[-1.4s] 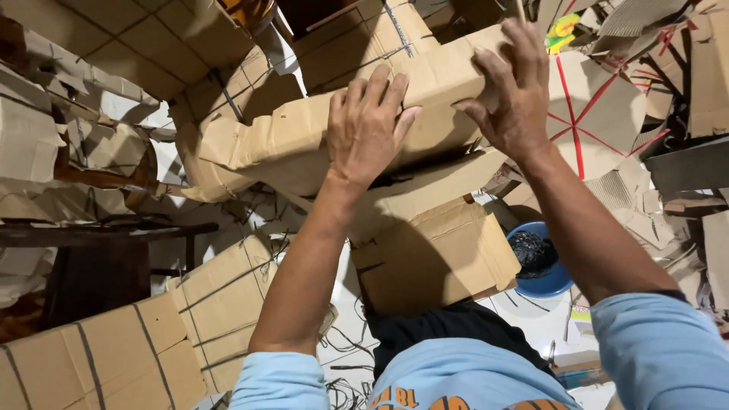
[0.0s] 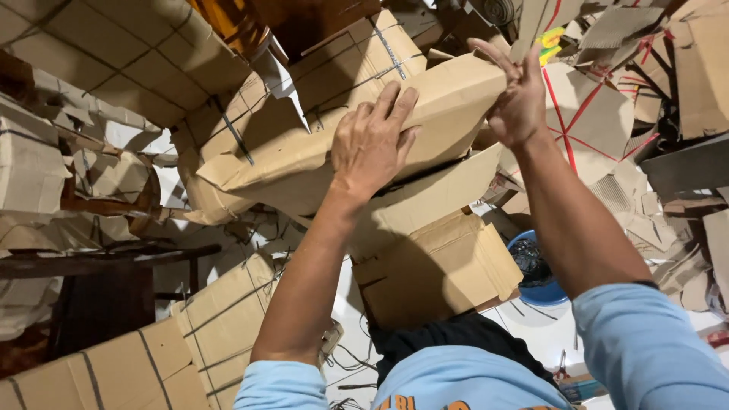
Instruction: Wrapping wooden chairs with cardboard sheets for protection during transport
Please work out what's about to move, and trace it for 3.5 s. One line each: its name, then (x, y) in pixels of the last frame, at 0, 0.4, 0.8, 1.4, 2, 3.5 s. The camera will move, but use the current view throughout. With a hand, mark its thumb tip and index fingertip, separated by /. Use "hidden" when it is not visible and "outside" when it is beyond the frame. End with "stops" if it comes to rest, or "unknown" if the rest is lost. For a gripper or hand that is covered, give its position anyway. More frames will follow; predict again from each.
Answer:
large folded brown cardboard sheet: (359, 139) (363, 148) (366, 150) (354, 158) (372, 158) (405, 157)
left hand: (414, 127)/(411, 88) (417, 131)/(418, 93) (419, 127)/(406, 98) (398, 117)/(378, 97) (255, 155)/(257, 159) (363, 163)/(320, 156)
right hand: (540, 49)/(472, 42) (484, 22)/(438, 59) (588, 15)/(547, 32) (474, 72)/(475, 81) (486, 73)/(481, 79) (529, 89)/(517, 93)

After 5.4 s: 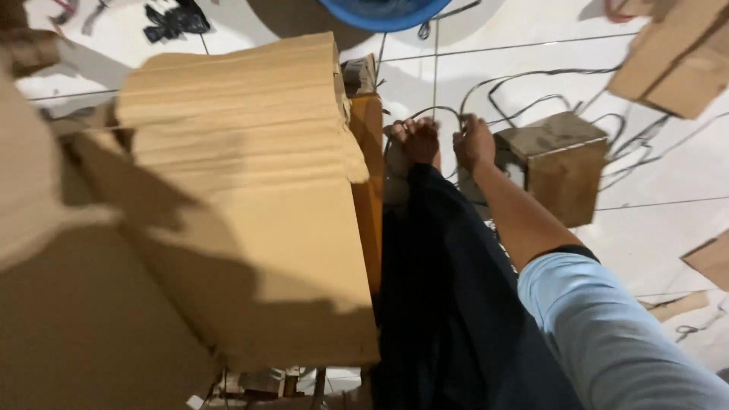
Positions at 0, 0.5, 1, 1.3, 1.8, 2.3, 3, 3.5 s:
black plastic tying string: (456, 114) (471, 142) (498, 248) (494, 307) hidden hidden hidden hidden
right hand: (458, 138)/(464, 124) (479, 142)/(480, 140) (510, 236)/(510, 224) (512, 340)/(504, 330) unknown

